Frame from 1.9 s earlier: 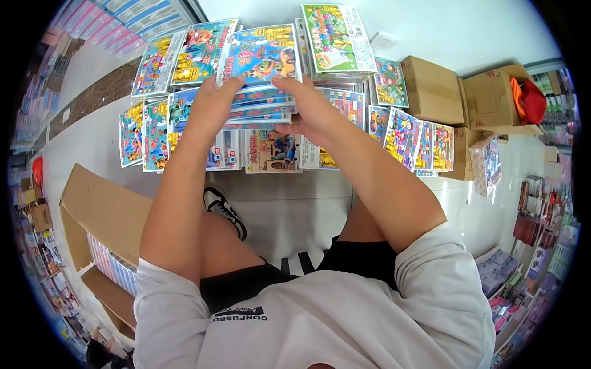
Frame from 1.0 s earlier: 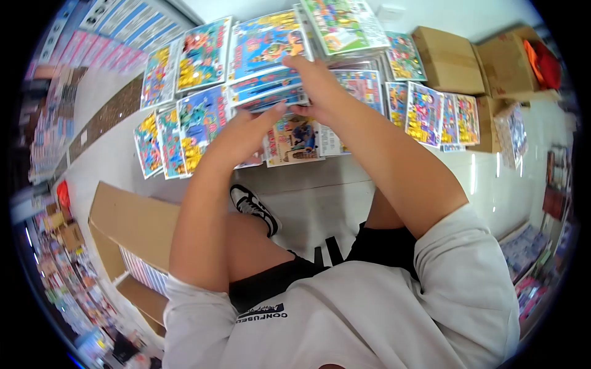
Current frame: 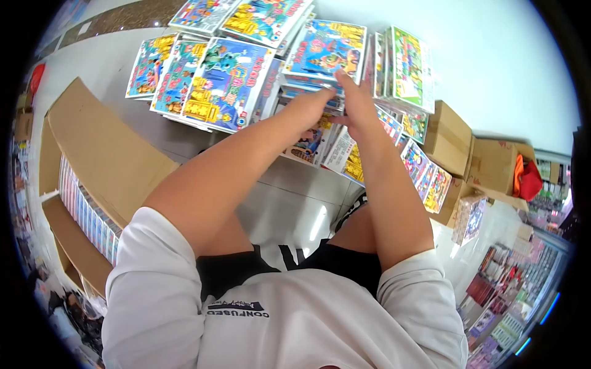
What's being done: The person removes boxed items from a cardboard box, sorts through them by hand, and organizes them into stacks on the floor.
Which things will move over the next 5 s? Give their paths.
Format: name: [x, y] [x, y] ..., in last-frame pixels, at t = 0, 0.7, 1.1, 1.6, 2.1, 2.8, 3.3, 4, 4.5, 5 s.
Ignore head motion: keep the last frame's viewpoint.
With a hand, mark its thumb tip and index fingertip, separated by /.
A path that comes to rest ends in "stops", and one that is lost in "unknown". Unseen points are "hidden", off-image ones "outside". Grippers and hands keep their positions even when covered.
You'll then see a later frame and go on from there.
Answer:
stack of blue game boxes: [325, 52] [339, 51] [344, 49] [346, 50] [341, 50] [344, 52] [346, 43] stops
bunch of pink game boxes: hidden hidden hidden hidden hidden [402, 80] [402, 80] [388, 76] [387, 82] [387, 82]
left hand: [336, 89]/[326, 100] [316, 86]/[306, 97] [308, 87]/[303, 96] [313, 85]/[311, 90] [316, 86]/[310, 90] [343, 106]/[330, 88] [326, 94]/[350, 53] [328, 87]/[349, 47] [327, 88]/[353, 52] [333, 98]/[359, 67]
right hand: [340, 71]/[355, 81] [347, 72]/[360, 73] [359, 65]/[357, 65] [368, 68]/[357, 67] [357, 69]/[352, 69] [407, 68]/[417, 81] [385, 76]/[407, 69] [347, 88]/[348, 81] [357, 46]/[341, 62] [356, 53]/[347, 54]

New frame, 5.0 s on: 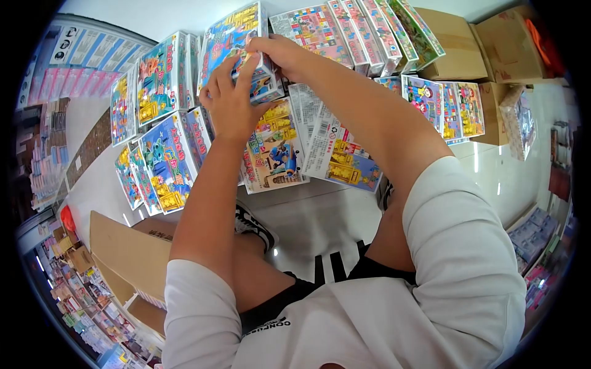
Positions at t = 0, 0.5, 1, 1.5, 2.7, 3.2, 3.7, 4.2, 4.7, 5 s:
stack of blue game boxes: [235, 48] [234, 50] [236, 50] [238, 51] [238, 58] [240, 60] [237, 60] [236, 52] stops
stack of flag-patterned game boxes: [342, 150] [342, 150] [342, 150] [342, 150] [342, 150] [342, 150] [342, 150] [342, 150] [342, 150] [347, 135]
stack of teal cartoon-animal game boxes: [158, 79] [158, 79] [158, 79] [158, 79] [158, 79] [166, 78] [175, 79] [170, 81] [165, 79] [165, 79]
left hand: [268, 104]/[256, 58] [263, 100]/[266, 62] [246, 99]/[250, 67] [264, 132]/[250, 91] [107, 111]/[105, 114] [119, 103]/[133, 110] [113, 148]/[118, 162] [131, 171]/[128, 172] [132, 174]/[121, 172] [124, 175]/[112, 165]
right hand: [246, 46]/[247, 50] [252, 44]/[252, 39] [251, 56]/[268, 32] [254, 46]/[264, 44] [260, 59]/[271, 49] [257, 58]/[269, 53] [246, 53]/[253, 31] [178, 79]/[195, 60] [192, 72]/[210, 46] [347, 95]/[364, 60]

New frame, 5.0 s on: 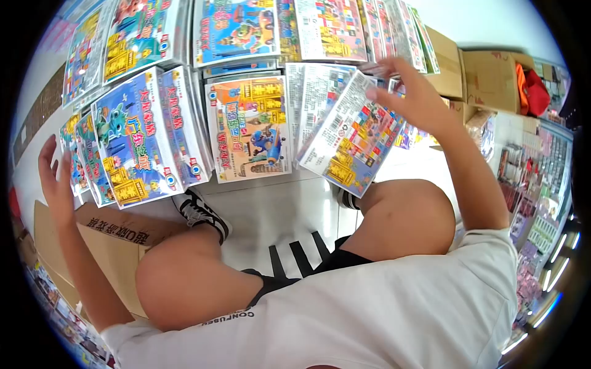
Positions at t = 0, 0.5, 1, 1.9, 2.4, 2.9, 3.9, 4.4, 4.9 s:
bunch of green and pink game boxes: [401, 32] [401, 32] [401, 32] [411, 39] [411, 40] [411, 44] [432, 37] [396, 26] [373, 10]
bunch of pink game boxes: [336, 28] [336, 28] [336, 28] [349, 15] [343, 13] [321, 15] hidden hidden [343, 58]
stack of flag-patterned game boxes: [353, 132] [340, 122] [325, 119] stops
left hand: [68, 154]/[54, 139] [270, 236]/[270, 205] [286, 196]/[272, 172] [398, 58]/[366, 30] [394, 44]/[368, 40] [361, 34]/[342, 26] outside [372, 16]/[354, 20] [363, 8]/[341, 8]
right hand: [372, 94]/[385, 63] [377, 106]/[380, 89] [382, 87]/[363, 81] [398, 69]/[435, 59] [399, 71]/[430, 58] [401, 69]/[431, 58] [401, 63]/[419, 63] [405, 48]/[429, 31] [392, 18]/[357, 16]

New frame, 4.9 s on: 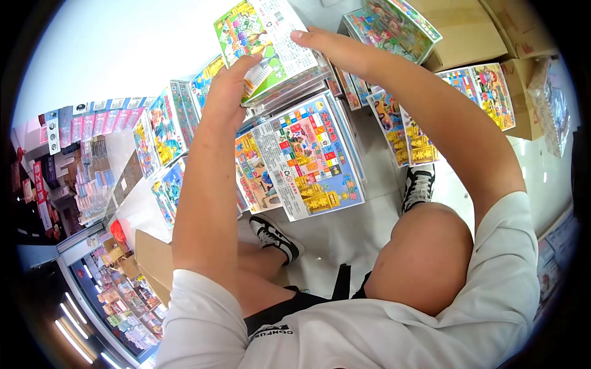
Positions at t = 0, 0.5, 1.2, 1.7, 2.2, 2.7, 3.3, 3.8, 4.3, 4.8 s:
green game box: [408, 26] [412, 21] [411, 30] [245, 61] [253, 48] [249, 48] [237, 40] stops
bunch of green and pink game boxes: [266, 46] [260, 49] [266, 51] [254, 111] [266, 96] [269, 95] [254, 91] stops
left hand: [257, 54]/[261, 56] [244, 64]/[238, 62] [287, 93]/[241, 41] [211, 98]/[216, 77] [213, 70]/[226, 67] [215, 70]/[236, 68] [194, 90]/[212, 84] [170, 308]/[158, 296] [229, 326]/[224, 315] [262, 339]/[234, 323]
right hand: [291, 35]/[294, 42] [345, 26]/outside [419, 49]/[429, 41] [266, 89]/[246, 78] [308, 28]/[305, 40] [291, 33]/[281, 53] [311, 32]/[305, 37] outside outside [225, 347]/[216, 344]

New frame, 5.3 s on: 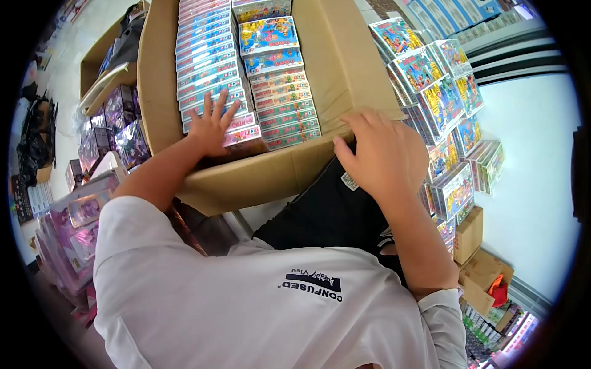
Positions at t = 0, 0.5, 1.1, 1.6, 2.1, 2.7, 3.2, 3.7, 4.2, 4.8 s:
stack of three teal game boxes: [214, 97] [214, 97] [209, 98] [211, 96] [210, 75] [223, 94] [494, 215] [481, 258] [469, 248] [477, 231]
bunch of teal and pink game boxes: [229, 126] [212, 133] [211, 137] [218, 138] [224, 123] [495, 239] [438, 313] [429, 324] [426, 324] [451, 308]
left hand: [226, 153]/[237, 102] [216, 149]/[231, 97] [208, 113]/[214, 92] [206, 113]/[208, 82] [206, 104]/[215, 76] [205, 115]/[205, 71] [455, 237]/[535, 219] [457, 243]/[500, 259] [443, 238]/[488, 244] [448, 216]/[492, 220]
right hand: [344, 139]/[348, 121] [251, 146]/[247, 117] [243, 148]/[213, 121] [251, 148]/[223, 115] [251, 144]/[234, 115] [473, 280]/[505, 257] [396, 336]/[418, 341] [425, 345]/[442, 323] [426, 345]/[441, 314] [458, 335]/[462, 305]

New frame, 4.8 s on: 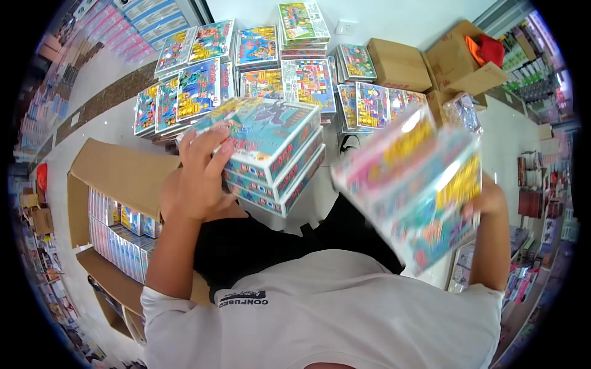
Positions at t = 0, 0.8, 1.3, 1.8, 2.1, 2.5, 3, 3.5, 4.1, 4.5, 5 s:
stack of three teal game boxes: [263, 148] [258, 128] [270, 143] [264, 114] [258, 59] [248, 19] [247, 26] stops
bunch of teal and pink game boxes: [417, 189] [321, 76] [316, 76] [310, 88] [310, 88] [310, 88] [310, 88] [310, 88] [317, 77] [314, 78] [317, 84]
left hand: [242, 178]/[228, 139] [247, 152]/[239, 113] [253, 172]/[253, 145] [226, 147]/[221, 114] [207, 91]/[217, 87] [227, 38]/[231, 45] [236, 38]/[226, 57] [250, 45]/[251, 60] [250, 34]/[257, 44] [287, 48]/[295, 68] [298, 68]/[302, 84]
right hand: [466, 209]/[434, 161] [332, 69]/[328, 77] [324, 56]/[336, 61] [289, 89]/[274, 104] [285, 50]/[270, 56] [253, 12]/[259, 10] [252, 22]/[255, 23] [262, 29]/[267, 22] [316, 49]/[331, 46] [324, 49]/[328, 68] [341, 61]/[326, 82]

